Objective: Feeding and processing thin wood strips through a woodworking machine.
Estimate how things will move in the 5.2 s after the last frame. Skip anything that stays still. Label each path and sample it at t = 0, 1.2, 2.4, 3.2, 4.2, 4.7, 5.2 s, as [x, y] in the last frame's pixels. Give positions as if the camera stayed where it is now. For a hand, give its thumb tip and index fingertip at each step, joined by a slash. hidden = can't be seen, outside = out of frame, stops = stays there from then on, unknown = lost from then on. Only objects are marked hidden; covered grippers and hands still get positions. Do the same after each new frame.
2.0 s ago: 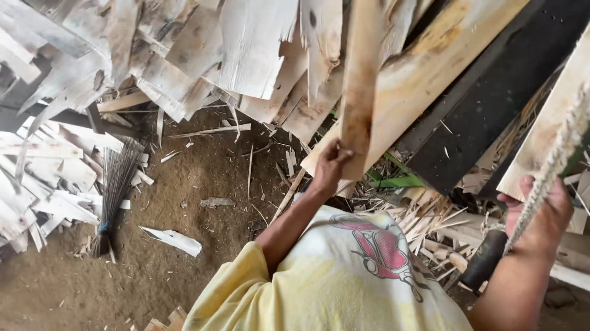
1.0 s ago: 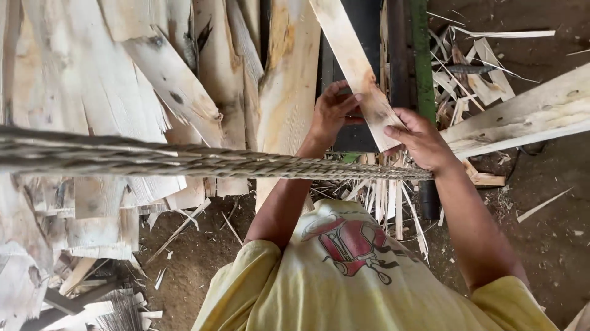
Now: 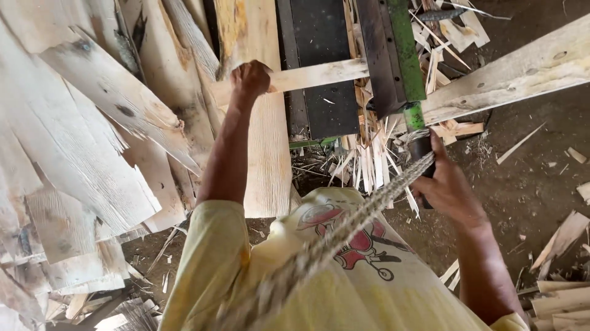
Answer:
short pale veneer strip with orange knot: [300, 78] [293, 79] [347, 59] [261, 127] hidden hidden hidden
green cutter blade lever with black handle: [395, 51] [386, 67] [381, 67] [364, 23] stops
long yellowish veneer sheet: [258, 97] [258, 97] [258, 97] [258, 97] [258, 97] [205, 103] [210, 105]
left hand: [259, 73]/[270, 70] [296, 114]/[296, 105] [338, 69]/[337, 63] [265, 158]/[262, 153] [213, 206]/[210, 194] [228, 209]/[222, 199] [238, 203]/[243, 194]
right hand: [406, 164]/[412, 138] [391, 177]/[404, 143] [384, 173]/[399, 139] [419, 168]/[382, 165] [274, 198]/[289, 186] [258, 201]/[276, 181] [244, 215]/[271, 187]

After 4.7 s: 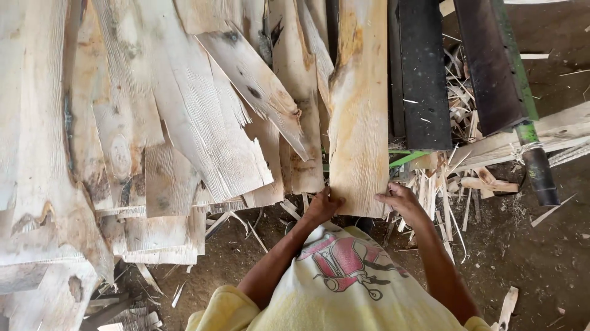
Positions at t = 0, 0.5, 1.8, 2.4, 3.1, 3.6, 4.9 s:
long yellowish veneer sheet: [360, 101] [366, 101] [424, 100] [434, 107] [444, 108] [427, 83] [417, 83]
left hand: [344, 200]/[331, 194] [339, 202]/[350, 193] [406, 171]/[398, 167] [418, 160]/[415, 156] [432, 119]/[438, 116] [462, 112]/[442, 98] [438, 100]/[423, 79]
right hand: [376, 196]/[387, 184] [382, 198]/[398, 182] [461, 212]/[477, 185] [484, 205]/[469, 191] [492, 189]/[474, 168] [470, 199]/[466, 182] [456, 195]/[463, 193]

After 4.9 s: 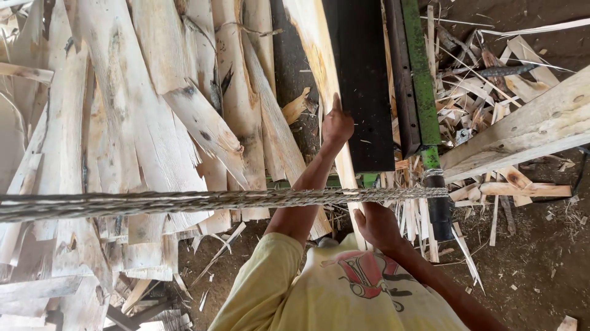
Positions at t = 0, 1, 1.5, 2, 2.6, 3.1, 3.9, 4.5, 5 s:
long yellowish veneer sheet: [329, 97] [301, 103] [264, 138] [233, 164] [91, 190] [101, 179] [113, 149] [95, 154] outside
left hand: [347, 113]/[333, 92] [332, 135]/[316, 114] [321, 172]/[306, 154] [284, 181]/[277, 164] [172, 200]/[173, 185] [179, 209]/[182, 199] [186, 180]/[163, 156] [173, 177]/[161, 156] [83, 197]/[71, 177]
right hand: [355, 211]/[364, 208] [348, 221]/[353, 197] [331, 229]/[329, 209] [320, 234]/[322, 236] [227, 206]/[231, 190] [229, 207]/[232, 194] [252, 197]/[252, 193] [229, 192]/[236, 185] [156, 194]/[162, 179]

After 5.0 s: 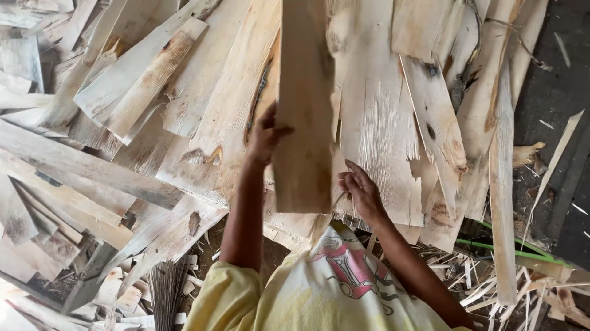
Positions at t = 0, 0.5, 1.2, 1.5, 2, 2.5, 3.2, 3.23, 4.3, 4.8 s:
long yellowish veneer sheet: [305, 97] [214, 87] [204, 92] [204, 92] [204, 92] [204, 92] hidden hidden hidden hidden
wide whitish veneer sheet with split jagged end: [373, 115] [373, 115] [377, 106] [364, 99] [330, 119] [191, 108] [224, 97] stops
wide orange-tinted veneer sheet with arched notch: hidden hidden [367, 116] [367, 116] [367, 116] [367, 116] [394, 131] [397, 129] [417, 130] [427, 135]
left hand: [292, 131]/[288, 100] [198, 135]/[173, 106] [322, 137]/[318, 134] [330, 159]/[326, 154] [293, 179]/[291, 170] [178, 145]/[161, 130] [330, 174]/[325, 177] [332, 174]/[327, 177] [366, 177]/[372, 177] [378, 188]/[366, 194]
right hand: [348, 175]/[352, 160] [350, 220]/[363, 181] [373, 217]/[387, 189] [389, 209]/[413, 195] [370, 192]/[376, 186] [291, 185]/[292, 163] [379, 235]/[396, 210] [380, 235]/[396, 210] [367, 233]/[392, 204] [374, 212]/[390, 189]

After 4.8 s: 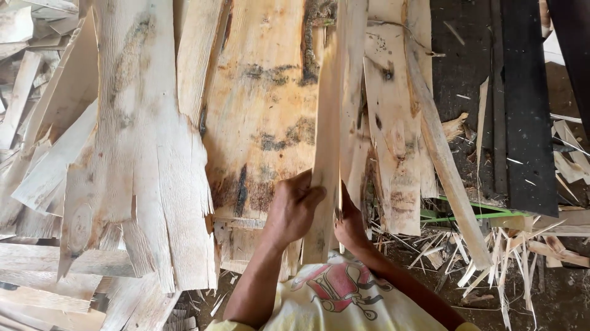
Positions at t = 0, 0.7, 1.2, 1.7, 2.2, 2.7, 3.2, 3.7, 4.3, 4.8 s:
wide orange-tinted veneer sheet with arched notch: [336, 129] [355, 118] [355, 126] [340, 133] [344, 141] [354, 120] [395, 113] [454, 138] [463, 90] [394, 146]
left hand: [319, 189]/[311, 199] [324, 177]/[324, 173] [320, 176]/[320, 170] [301, 175]/[304, 169] [309, 159]/[311, 152] [321, 140]/[323, 133] [385, 185]/[376, 178] [387, 175]/[397, 183] [335, 102]/[344, 103] [310, 160]/[317, 154]
right hand: [335, 208]/[341, 181] [360, 196]/[357, 194] [362, 215]/[366, 211] [342, 221]/[351, 179] [359, 182]/[359, 170] [357, 190]/[360, 180] [365, 140]/[373, 133] [479, 117]/[467, 110] [559, 60]/[542, 56] [446, 144]/[437, 147]

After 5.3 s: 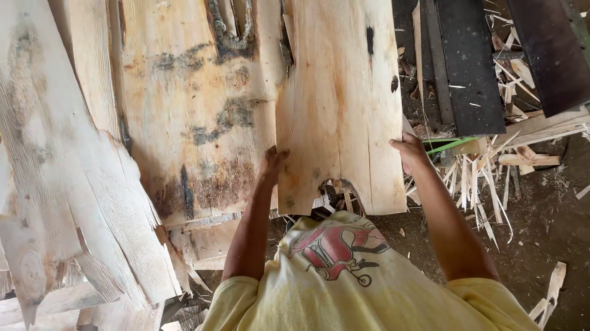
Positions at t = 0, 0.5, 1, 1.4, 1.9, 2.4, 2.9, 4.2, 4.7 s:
wide orange-tinted veneer sheet with arched notch: [339, 101] [321, 103] [324, 99] [328, 94] [339, 104] [431, 113] [464, 114] [486, 110] [476, 111]
left hand: [288, 150]/[289, 149] [279, 158]/[279, 154] [273, 158]/[272, 157] [279, 163]/[275, 155] [288, 171]/[285, 160] [375, 168]/[370, 157] [418, 177]/[409, 170] [429, 146]/[420, 140] [431, 142]/[424, 139]
right hand: [389, 142]/[396, 136] [352, 159]/[366, 133] [368, 161]/[373, 150] [373, 158]/[369, 158] [393, 156]/[397, 152] [473, 166]/[481, 177] [503, 167]/[508, 173] [552, 150]/[545, 136] [523, 160]/[525, 146]

